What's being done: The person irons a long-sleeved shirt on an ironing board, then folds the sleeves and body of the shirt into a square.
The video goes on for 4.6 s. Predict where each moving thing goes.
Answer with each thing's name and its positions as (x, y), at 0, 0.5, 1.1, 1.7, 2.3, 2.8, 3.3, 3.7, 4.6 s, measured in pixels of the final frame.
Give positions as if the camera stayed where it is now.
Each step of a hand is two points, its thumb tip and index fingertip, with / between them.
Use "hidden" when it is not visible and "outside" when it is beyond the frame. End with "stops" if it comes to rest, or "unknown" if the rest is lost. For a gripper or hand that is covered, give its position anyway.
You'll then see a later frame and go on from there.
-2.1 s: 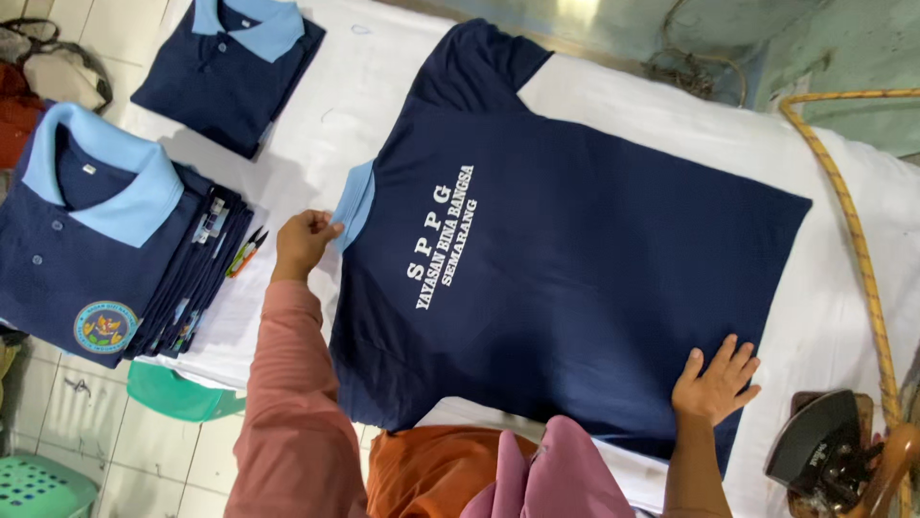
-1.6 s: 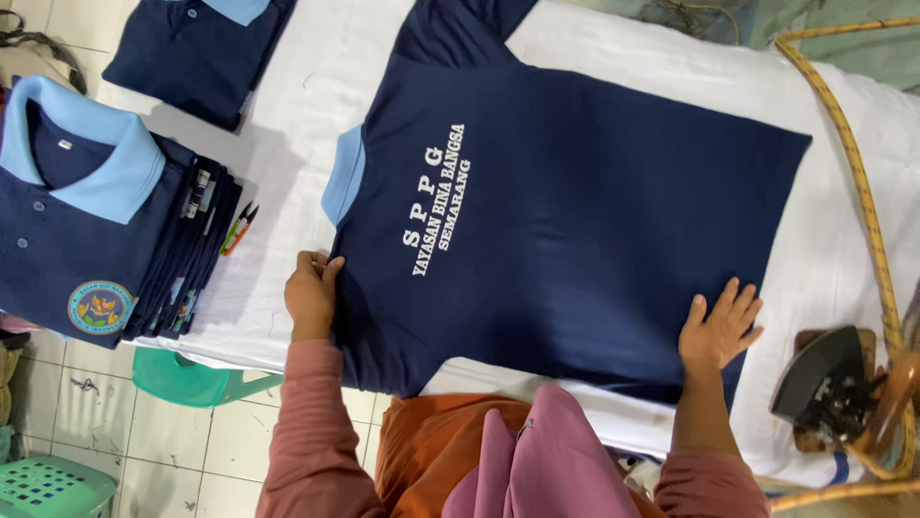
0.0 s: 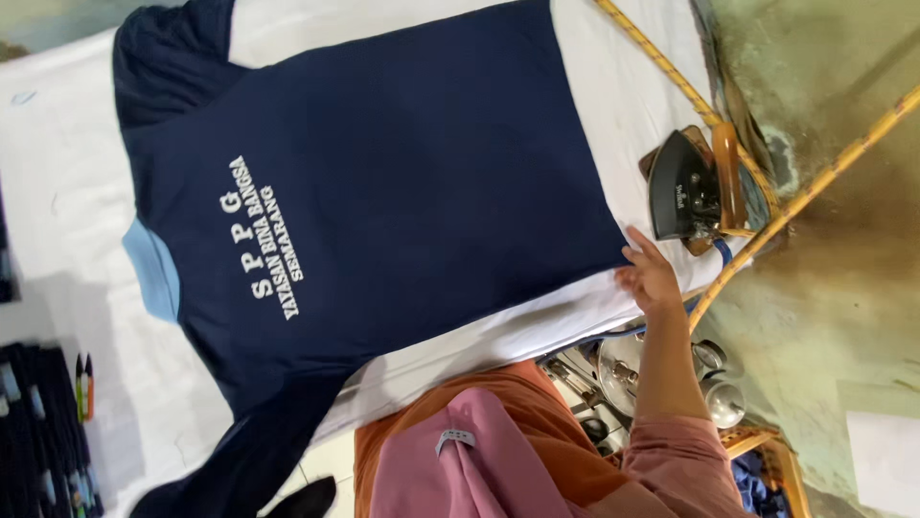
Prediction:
navy long-sleeved polo shirt with light blue collar: (374, 194) (370, 163) (336, 143) (319, 171) (355, 159) (356, 146) stops
right hand: (623, 250)/(626, 231) (599, 143)/(593, 148) (322, 263)/(310, 242) (249, 60)/(255, 57) (321, 265)/(296, 234) (340, 290)/(317, 247) (467, 235)/(460, 191) (575, 153)/(575, 129) (552, 162)/(576, 134)

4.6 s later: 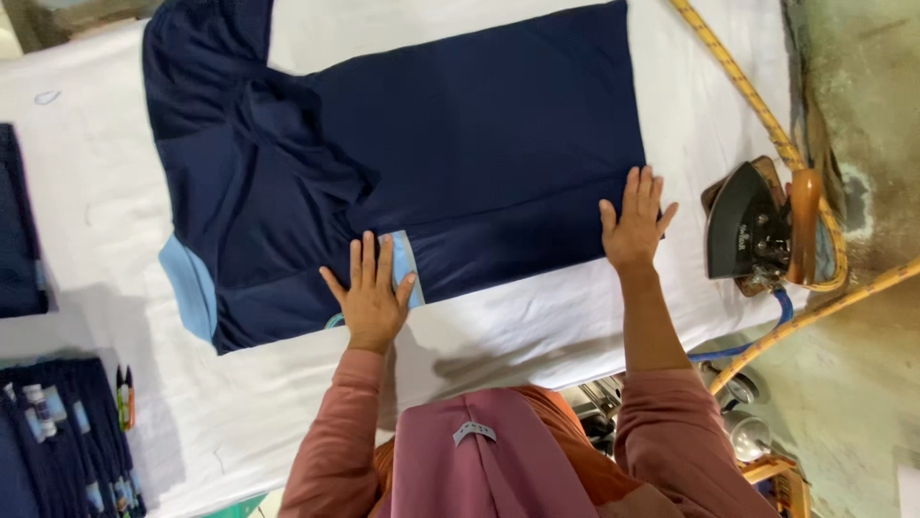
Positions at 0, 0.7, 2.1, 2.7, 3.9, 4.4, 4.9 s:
navy long-sleeved polo shirt with light blue collar: (402, 180) (395, 173) (326, 210) (332, 218) (369, 209) (381, 185) (395, 185)
left hand: (413, 273)/(389, 239) (270, 284)/(214, 266) (289, 270)/(290, 250) (303, 326)/(309, 301) (244, 306)/(213, 291) (245, 318)/(240, 309) (303, 279)/(306, 256)
right hand: (605, 203)/(635, 173) (550, 272)/(549, 264) (333, 248)/(329, 240) (365, 265)/(339, 246) outside (623, 174)/(626, 184) (593, 190)/(605, 192)

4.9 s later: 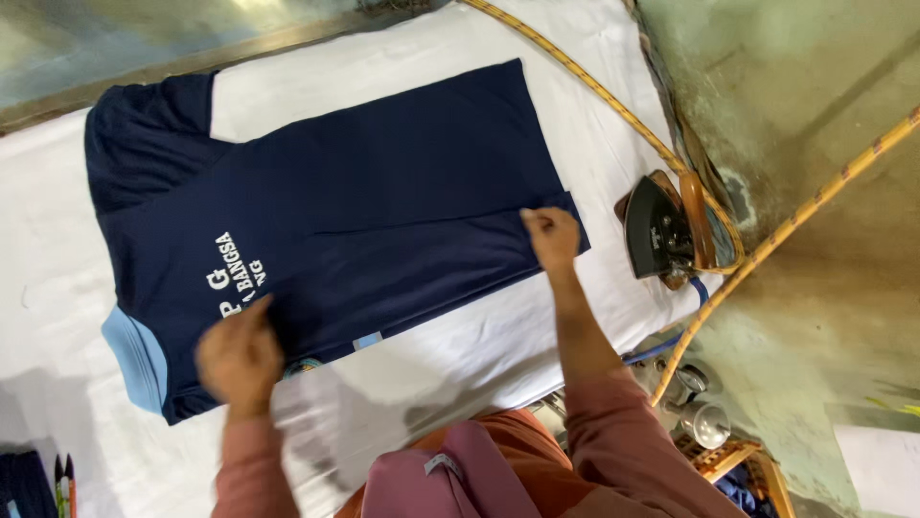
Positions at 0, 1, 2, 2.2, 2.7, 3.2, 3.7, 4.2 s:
navy long-sleeved polo shirt with light blue collar: (345, 230) (340, 223) (350, 226) (345, 237) (347, 261) (357, 268) (353, 271) (364, 281)
left hand: (261, 326)/(263, 303) (288, 328)/(255, 294) (146, 275)/(141, 255) (145, 273)/(143, 264) (141, 279)/(141, 272) (154, 280)/(156, 268) (116, 278)/(132, 277) (245, 260)/(195, 233)
right hand: (525, 212)/(536, 213) (486, 236)/(503, 198) (486, 100)/(466, 77) (517, 120)/(491, 111) (542, 188)/(523, 177) (251, 127)/(251, 96) (341, 359)/(321, 353) (324, 253)/(315, 227)

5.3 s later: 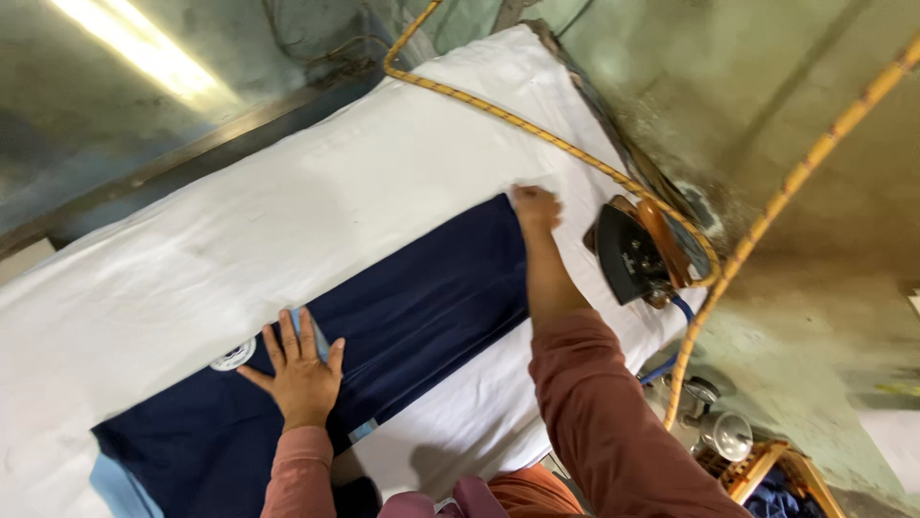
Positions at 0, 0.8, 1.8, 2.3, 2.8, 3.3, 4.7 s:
navy long-sleeved polo shirt with light blue collar: (338, 353) (354, 356) (346, 369) (352, 351) (347, 370) stops
left hand: (342, 342)/(303, 310) (145, 444)/(153, 428) (140, 467)/(167, 441) (35, 501)/(52, 451) (110, 459)/(135, 434) (134, 432)/(140, 426) (228, 410)/(162, 403)
right hand: (511, 186)/(517, 190) (381, 451)/(365, 447) (460, 308)/(465, 305) (451, 317)/(458, 315) (546, 351)/(533, 339) (486, 294)/(481, 270) (444, 292)/(449, 254)

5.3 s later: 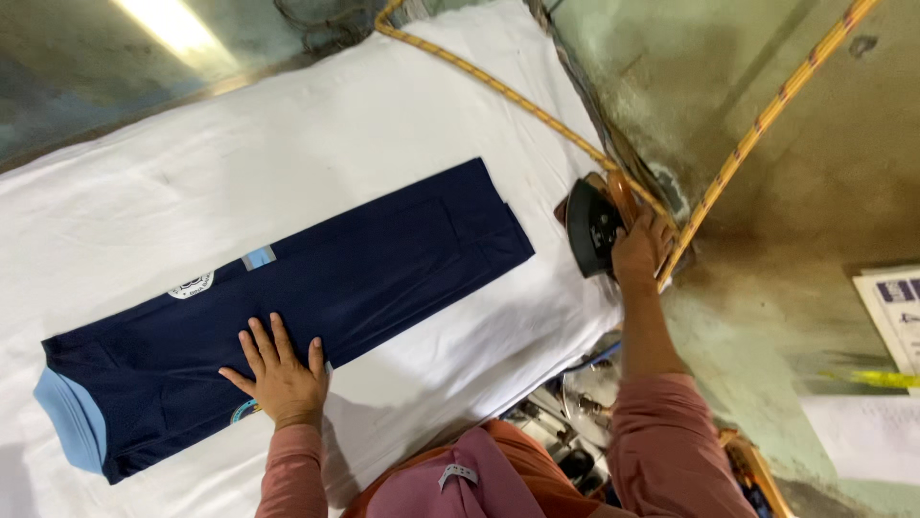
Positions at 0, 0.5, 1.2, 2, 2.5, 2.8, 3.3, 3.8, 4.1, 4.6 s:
navy long-sleeved polo shirt with light blue collar: (287, 309) (287, 309) (287, 309) (287, 309) (287, 309) (287, 309) (287, 309) (315, 304) (276, 326) (277, 331)
black steam iron with wooden handle: (604, 226) (529, 230) (416, 250) (513, 234) (570, 250) (598, 215) (605, 213) stops
left hand: (320, 339)/(276, 313) (319, 341)/(276, 315) (329, 330)/(289, 305) (438, 290)/(414, 252) (467, 294)/(443, 247) (474, 298)/(460, 252) (472, 300)/(462, 253) (470, 291)/(449, 249) (300, 290)/(322, 265) (316, 304)/(303, 285)
right hand: (614, 225)/(646, 203) (537, 232)/(555, 197) (432, 247)/(430, 230) (537, 239)/(534, 226) (581, 252)/(613, 209) (605, 213)/(656, 176) (527, 214)/(542, 200) (472, 215)/(473, 190) (348, 304)/(345, 255) (354, 263)/(351, 227)

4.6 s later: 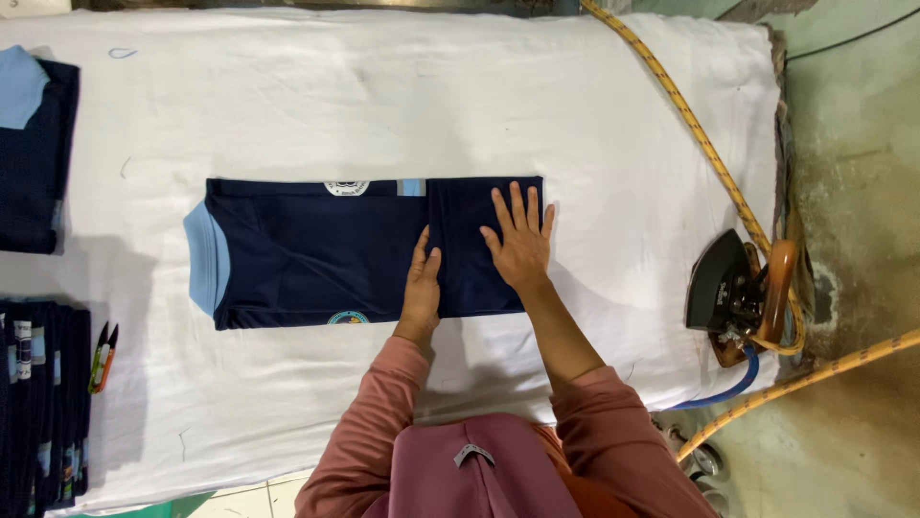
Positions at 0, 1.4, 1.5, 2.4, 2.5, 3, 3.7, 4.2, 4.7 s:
navy long-sleeved polo shirt with light blue collar: (374, 252) (370, 250) (366, 250) (314, 253) (321, 253) (302, 255) (507, 269) (463, 266) (465, 265)
left hand: (434, 249)/(427, 225) (486, 285)/(488, 251) (449, 278)/(451, 252) (201, 322)/(184, 322) (222, 312)/(209, 318) (219, 329)/(192, 318) (471, 198)/(477, 201) (420, 201)/(429, 194) (459, 256)/(445, 220)
right hand: (482, 226)/(494, 190) (551, 231)/(556, 194) (519, 209)/(513, 162) (252, 183)/(247, 155) (243, 201)/(236, 167) (297, 200)/(282, 163) (475, 328)/(469, 324) (511, 257)/(513, 231) (505, 245)/(522, 212)

